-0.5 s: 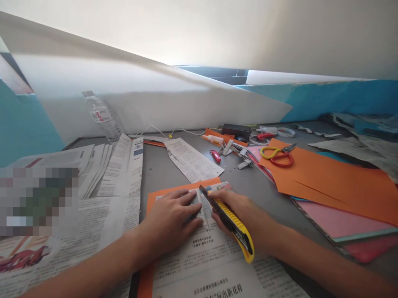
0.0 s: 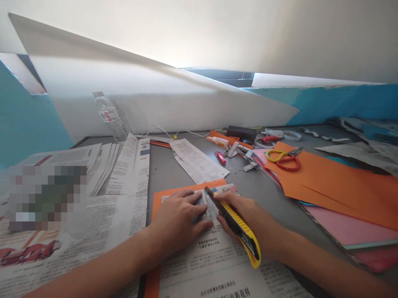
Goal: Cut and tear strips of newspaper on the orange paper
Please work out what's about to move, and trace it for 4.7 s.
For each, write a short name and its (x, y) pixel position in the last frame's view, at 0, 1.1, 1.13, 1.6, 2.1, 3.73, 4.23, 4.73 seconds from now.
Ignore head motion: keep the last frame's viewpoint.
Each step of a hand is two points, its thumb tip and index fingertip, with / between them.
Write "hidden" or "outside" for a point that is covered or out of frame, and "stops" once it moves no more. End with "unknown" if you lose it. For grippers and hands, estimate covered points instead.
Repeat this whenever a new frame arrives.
yellow and black utility knife: (236, 224) (236, 223) (236, 223) (235, 220) (233, 220) hidden hidden outside
clear plastic set square: (208, 214) (207, 211) (207, 211) (208, 211) (208, 210) (207, 213) (209, 214) (212, 232)
newspaper piece with flower logo: (211, 252) (209, 239) (208, 239) (209, 231) (209, 230) (210, 244) (211, 246) (215, 264)
left hand: (211, 223)/(206, 216) (210, 223)/(209, 211) (210, 223)/(209, 211) (209, 225)/(209, 211) (210, 226)/(209, 212) (211, 223)/(208, 216) (212, 223)/(207, 216) (216, 249)/(210, 240)

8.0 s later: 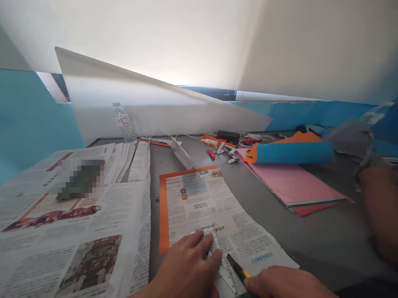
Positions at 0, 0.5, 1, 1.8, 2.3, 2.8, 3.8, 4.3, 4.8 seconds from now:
yellow and black utility knife: hidden hidden (272, 249) (245, 234) hidden hidden (208, 179) (205, 182) (208, 183)
clear plastic set square: (224, 272) (223, 269) (224, 272) (195, 237) (192, 238) (192, 240) (202, 208) (198, 217) (197, 215)
newspaper piece with flower logo: (215, 225) (215, 226) (209, 227) (179, 210) (185, 210) (180, 208) (192, 185) stops
newspaper strip with blue heading: hidden hidden hidden (220, 216) hidden hidden (249, 161) stops
left hand: (214, 283)/(219, 258) (210, 292)/(220, 259) (214, 282)/(221, 261) (173, 248)/(198, 237) (174, 251)/(202, 237) (172, 251)/(194, 241) (201, 219)/(208, 209) (207, 248)/(203, 219) (198, 230)/(204, 218)

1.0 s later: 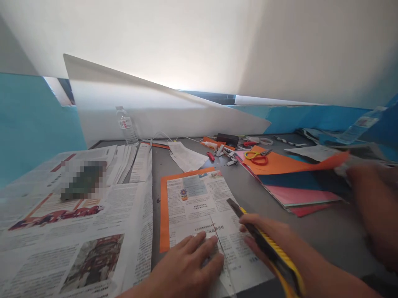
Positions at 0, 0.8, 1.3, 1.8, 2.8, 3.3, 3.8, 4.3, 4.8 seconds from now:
yellow and black utility knife: (269, 247) (244, 233) hidden hidden (207, 180) (205, 183) (207, 184) (212, 174) (218, 170)
clear plastic set square: (223, 270) (195, 236) (192, 237) (192, 240) (202, 208) (198, 217) (197, 215) stops
newspaper piece with flower logo: (208, 227) (180, 210) (186, 210) (180, 208) (192, 186) (192, 188) stops
newspaper strip with blue heading: hidden (219, 217) hidden hidden (247, 163) stops
left hand: (213, 279)/(220, 259) (174, 247)/(198, 236) (175, 249)/(202, 235) (173, 250)/(194, 241) (201, 219)/(208, 209) (206, 247)/(203, 219) (198, 230)/(204, 218) stops
right hand: (248, 241)/(239, 230) (248, 257)/(240, 247) unknown

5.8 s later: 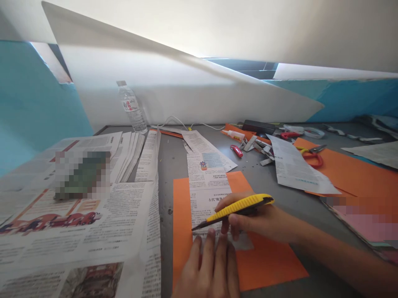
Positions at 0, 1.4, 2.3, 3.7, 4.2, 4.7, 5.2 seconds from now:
yellow and black utility knife: (236, 209) (236, 209) (236, 192) (229, 192) stops
clear plastic set square: (223, 240) (223, 241) (218, 220) stops
newspaper piece with flower logo: (211, 197) (211, 197) (213, 189) stops
left hand: (226, 265)/(231, 245) (226, 266)/(230, 246) (239, 274)/(224, 227) (222, 243)/(221, 220) (219, 244)/(222, 220) (236, 268)/(222, 221) (244, 278)/(222, 221)
right hand: (225, 218)/(215, 214) (220, 217)/(214, 213) (225, 194)/(218, 199) (216, 197)/(210, 195) (216, 198)/(209, 196) (217, 197)/(210, 197) (216, 200)/(210, 200)

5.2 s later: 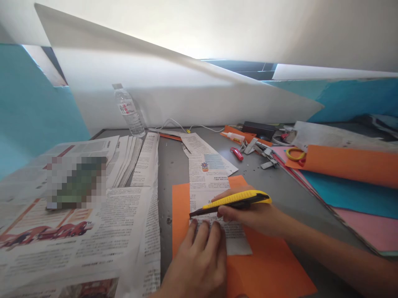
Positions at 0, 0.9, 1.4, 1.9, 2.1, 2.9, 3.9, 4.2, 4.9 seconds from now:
yellow and black utility knife: (233, 202) (251, 201) (276, 202) (294, 203) (302, 206) hidden (315, 225) stops
clear plastic set square: (220, 228) (221, 227) (223, 227) (224, 227) (225, 227) (226, 232) (219, 232) (222, 233) (230, 258)
newspaper piece with flower logo: (212, 196) (212, 198) (212, 197) (213, 198) (213, 197) (213, 196) (210, 183) (213, 172) (213, 167)
left hand: (248, 294)/(223, 230) (245, 291)/(224, 231) (240, 292)/(223, 232) (239, 294)/(224, 233) (237, 294)/(223, 233) (235, 279)/(223, 245) (237, 279)/(224, 247) (235, 277)/(226, 246) (215, 148)/(218, 150)
right hand: (217, 209)/(211, 208) (233, 209)/(226, 209) (252, 210)/(247, 213) (266, 211)/(256, 208) (271, 212)/(261, 209) unknown

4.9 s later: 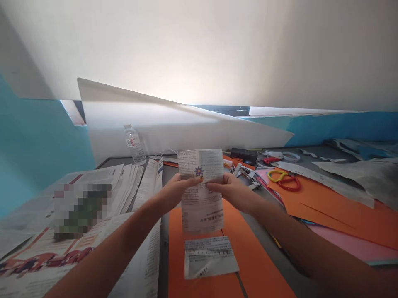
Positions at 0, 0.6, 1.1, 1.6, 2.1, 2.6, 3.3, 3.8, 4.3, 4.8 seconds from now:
newspaper piece with flower logo: (201, 190) (201, 188) (192, 209) (196, 217) (197, 220) (203, 214) (206, 216) stops
left hand: (201, 175)/(206, 176) (199, 172)/(205, 174) (205, 192)/(211, 189) (208, 217)/(216, 214) (211, 219)/(220, 218) (210, 220)/(228, 196) (213, 225)/(231, 200) (211, 229)/(236, 202) (216, 228)/(236, 207) (213, 226)/(233, 211)
right hand: (207, 186)/(200, 180) (211, 178)/(225, 184) (208, 191)/(214, 193) (212, 175)/(216, 180) (212, 175)/(218, 181) (215, 167)/(226, 171) (214, 167)/(222, 172) (214, 168)/(223, 173) (214, 169)/(222, 173) (212, 171)/(213, 175)

